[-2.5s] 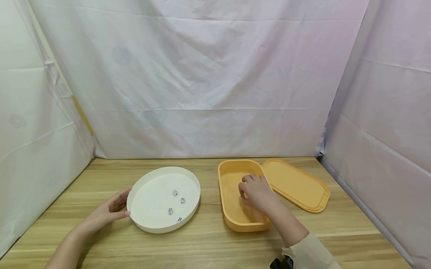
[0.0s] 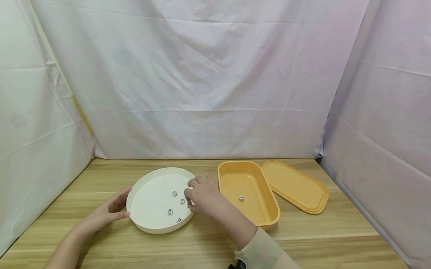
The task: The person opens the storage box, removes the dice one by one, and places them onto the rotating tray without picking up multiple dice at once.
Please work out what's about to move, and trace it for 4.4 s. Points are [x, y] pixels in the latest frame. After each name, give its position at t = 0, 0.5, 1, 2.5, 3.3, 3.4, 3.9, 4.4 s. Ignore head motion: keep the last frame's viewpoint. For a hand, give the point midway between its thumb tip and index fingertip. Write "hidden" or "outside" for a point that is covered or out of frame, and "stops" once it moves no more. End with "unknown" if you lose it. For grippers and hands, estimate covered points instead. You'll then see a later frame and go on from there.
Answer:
small white die: hidden [186, 207] [184, 217] stops

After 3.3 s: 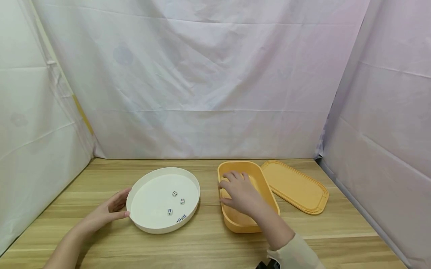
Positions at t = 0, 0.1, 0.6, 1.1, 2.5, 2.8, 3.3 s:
right hand: [221, 198] [223, 197] [232, 197] [240, 198] [241, 202] [242, 201] [239, 199]

